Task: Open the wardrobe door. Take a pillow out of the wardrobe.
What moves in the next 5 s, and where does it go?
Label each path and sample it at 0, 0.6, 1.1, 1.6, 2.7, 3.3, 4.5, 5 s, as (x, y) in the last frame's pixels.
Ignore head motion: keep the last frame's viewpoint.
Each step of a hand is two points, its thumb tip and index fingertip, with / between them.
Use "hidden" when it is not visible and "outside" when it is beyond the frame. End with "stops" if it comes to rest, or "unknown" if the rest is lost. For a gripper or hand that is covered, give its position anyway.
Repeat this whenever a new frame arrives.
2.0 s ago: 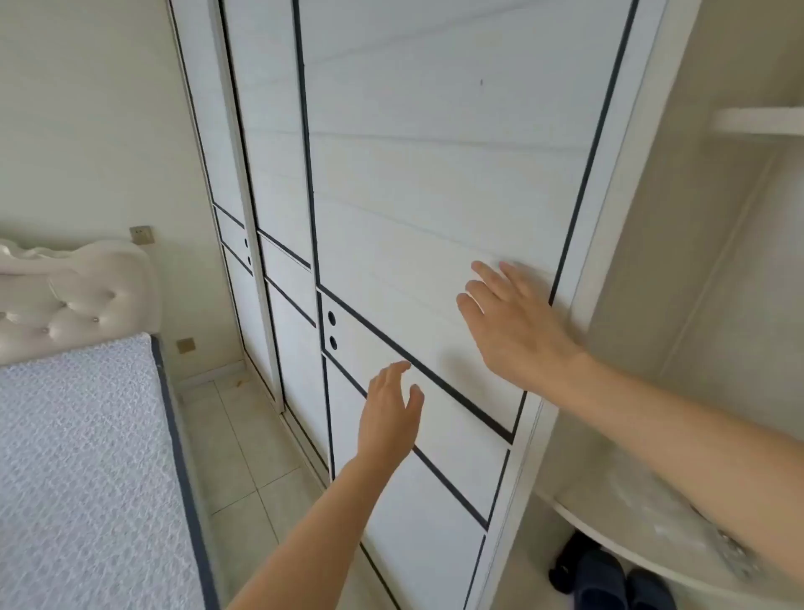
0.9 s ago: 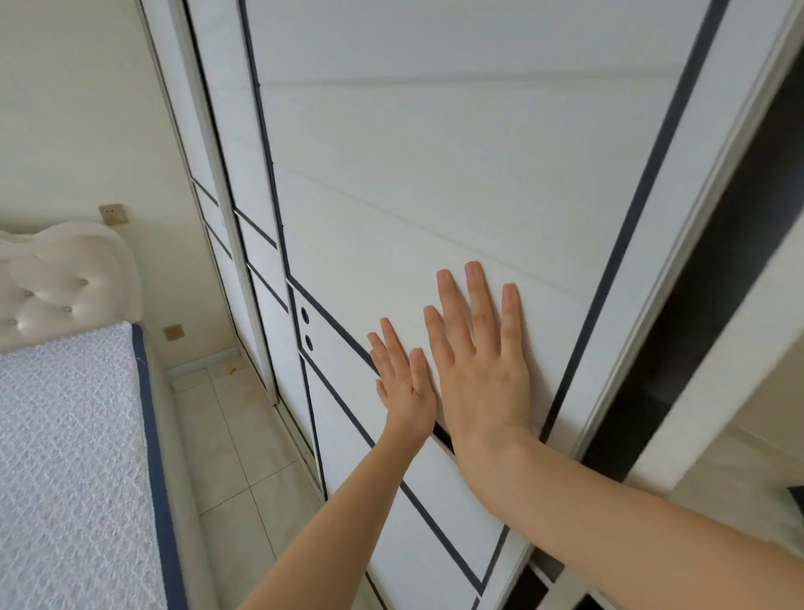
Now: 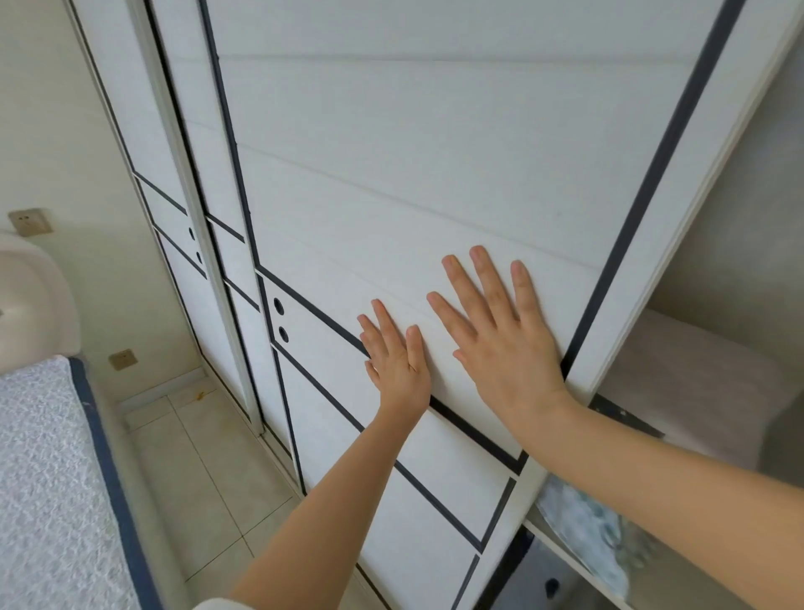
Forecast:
white sliding wardrobe door with black trim: (402, 252) (320, 208) (282, 185) (256, 175) (260, 200) stops
gray contour pillow with blue quilted patch: (697, 390) (697, 390) (697, 390) (697, 390) (697, 390) (697, 390) (559, 377) (552, 359)
left hand: (410, 323)/(376, 299) (335, 277)/(310, 262) (298, 252)/(279, 240) (278, 242)/(261, 230) (271, 262)/(271, 253) (351, 315)/(365, 300) (495, 315)/(461, 295) (490, 322)/(450, 327)
right hand: (449, 346)/(429, 279) (360, 293)/(334, 236) (314, 267)/(291, 213) (289, 253)/(267, 202) (274, 243)/(269, 232) (437, 302)/(434, 289) (573, 276)/(598, 285) (572, 261)/(598, 266)

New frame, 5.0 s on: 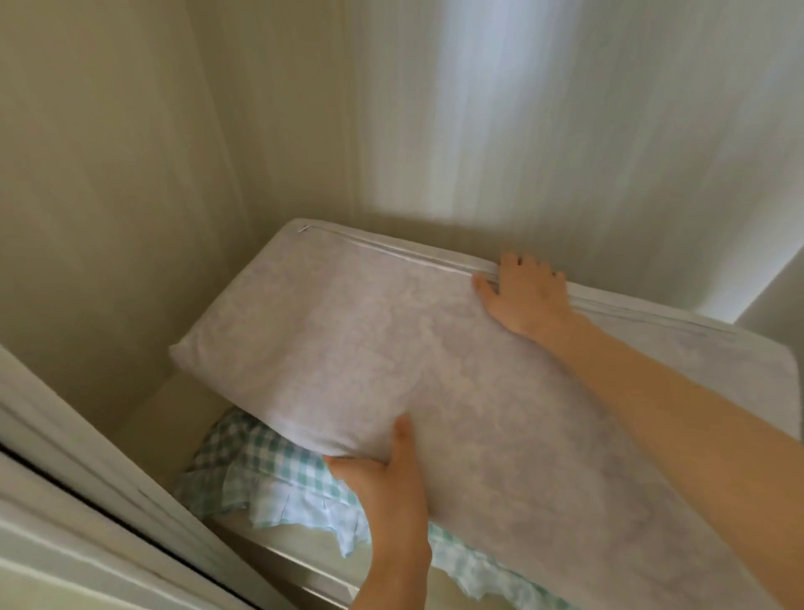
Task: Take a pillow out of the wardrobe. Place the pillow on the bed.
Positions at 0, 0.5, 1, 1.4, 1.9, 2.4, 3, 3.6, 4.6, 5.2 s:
gray contour pillow with blue quilted patch: (484, 402) (472, 402) (448, 385) (419, 507) outside hidden hidden hidden outside outside
left hand: (399, 415)/(340, 429) (414, 398)/(313, 397) outside/(266, 590) unknown
right hand: (478, 273)/(507, 268) (536, 281)/(569, 282) (723, 332)/(735, 332) outside/(793, 513) outside unknown

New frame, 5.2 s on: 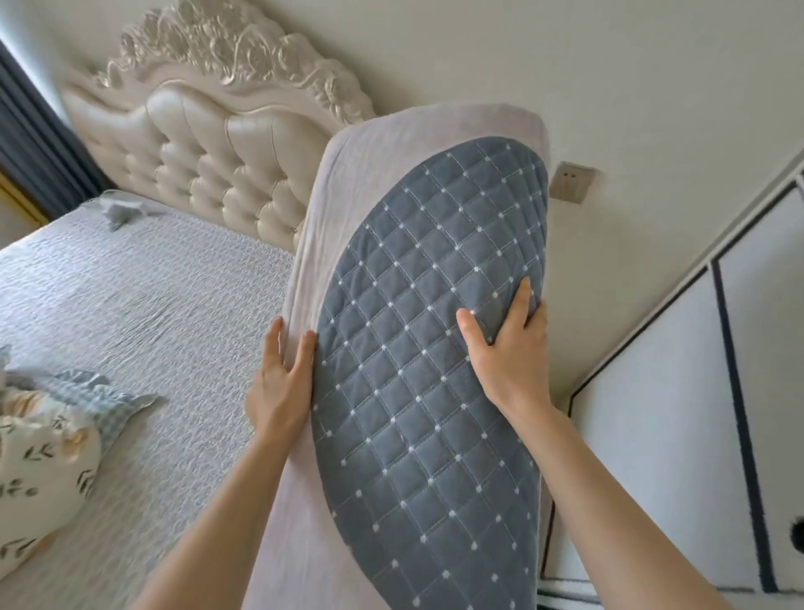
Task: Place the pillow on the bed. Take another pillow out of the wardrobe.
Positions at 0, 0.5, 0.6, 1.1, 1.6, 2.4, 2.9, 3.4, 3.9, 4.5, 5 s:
gray contour pillow with blue quilted patch: (408, 384) (374, 358) (362, 350) (340, 338) (345, 337) (330, 337) (320, 322) (318, 318) (326, 315) stops
left hand: (305, 330)/(278, 312) (301, 314)/(261, 307) (294, 310)/(256, 303) (275, 299)/(245, 299) (292, 326)/(268, 334) (330, 338)/(317, 356) (316, 327)/(301, 338) (339, 333)/(315, 347) (344, 362)/(344, 361) (376, 446)/(373, 433) outside
right hand: (465, 309)/(527, 278) (389, 257)/(422, 222) (373, 249)/(398, 213) (330, 238)/(338, 212) (318, 259)/(314, 244) (364, 298)/(384, 292) (348, 291)/(358, 280) (364, 305)/(368, 288) (361, 329)/(354, 324) (357, 383)/(344, 389) (376, 555)/(360, 573)

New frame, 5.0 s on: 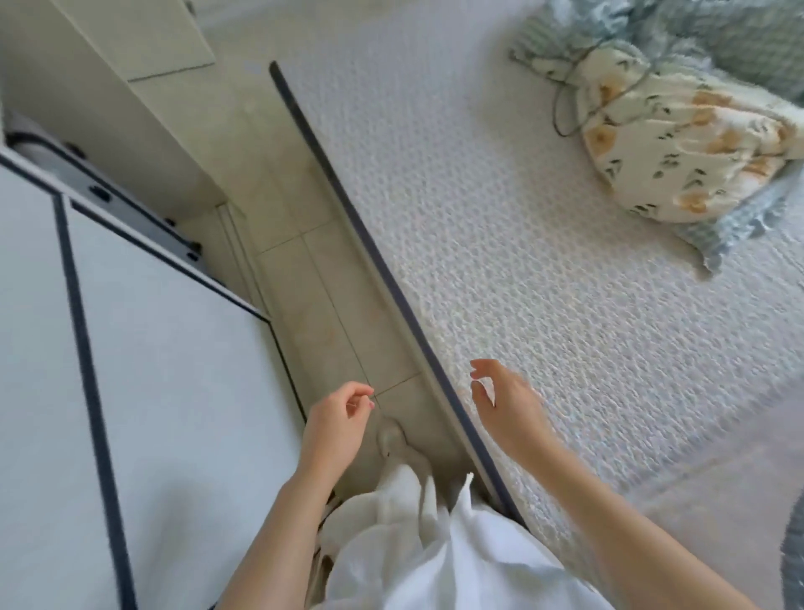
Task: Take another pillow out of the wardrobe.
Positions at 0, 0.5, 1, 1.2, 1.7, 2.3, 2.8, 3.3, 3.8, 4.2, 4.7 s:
left hand: (365, 399)/(376, 395) (243, 281)/(256, 279) (168, 175)/(174, 173) (131, 137)/(134, 135) (8, 59)/outside outside outside outside outside outside outside
right hand: (477, 383)/(472, 364) (334, 261)/(333, 245) (239, 120)/(235, 115) (190, 67)/(184, 64) (26, 4)/(16, 3) outside outside outside outside outside outside

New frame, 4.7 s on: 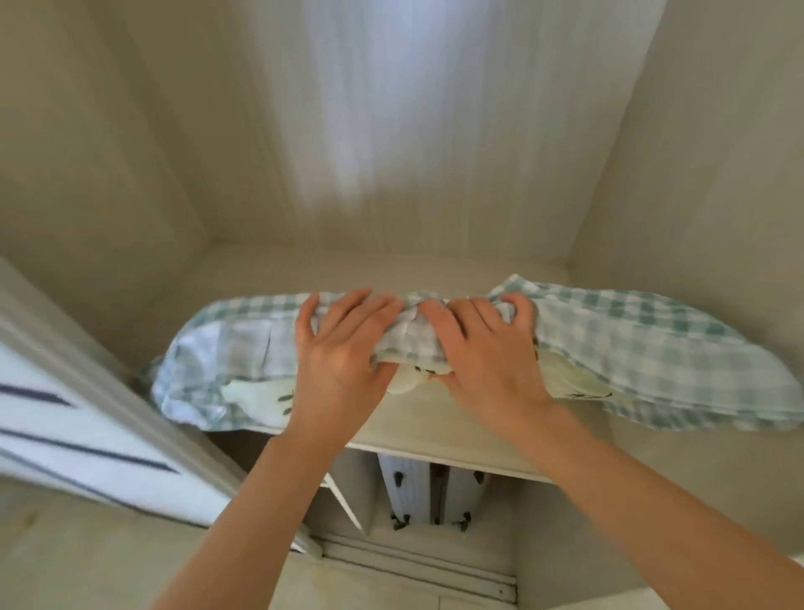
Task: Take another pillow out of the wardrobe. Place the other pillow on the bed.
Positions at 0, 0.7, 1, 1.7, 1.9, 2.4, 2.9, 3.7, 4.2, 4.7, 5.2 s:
floral pillow with green checked back and ruffle: (433, 346) (404, 362) (374, 407) outside outside outside outside outside outside outside outside
left hand: (387, 352)/(393, 308) (252, 382)/(246, 389) (191, 438)/(189, 413) unknown
right hand: (448, 360)/(432, 302) (444, 284)/(471, 236) (471, 344)/(485, 297) (126, 583)/(134, 477) outside/(2, 549) outside outside outside outside outside outside

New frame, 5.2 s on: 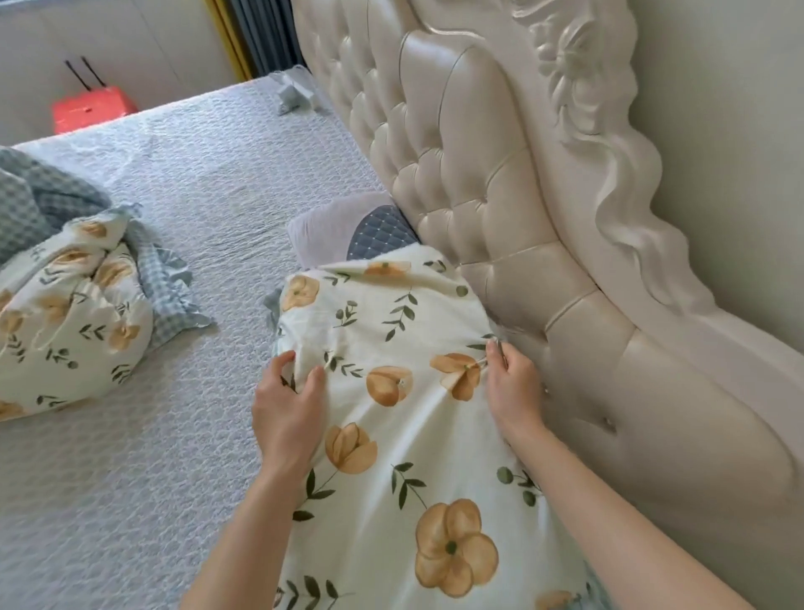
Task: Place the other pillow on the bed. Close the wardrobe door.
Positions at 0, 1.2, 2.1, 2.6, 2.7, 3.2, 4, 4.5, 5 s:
floral pillow with green checked back and ruffle: (402, 421) (387, 304) (385, 297) (399, 303) (399, 303) (399, 303) hidden hidden hidden
left hand: (318, 364)/(293, 348) (347, 308)/(331, 310) (388, 386)/(359, 369) (395, 461)/(388, 447) (399, 492)/(398, 478) outside outside unknown
right hand: (495, 340)/(488, 373) (447, 269)/(458, 282) (471, 371)/(490, 347) (477, 417)/(475, 390) (473, 440)/(468, 412) (354, 609)/(334, 574) outside unknown

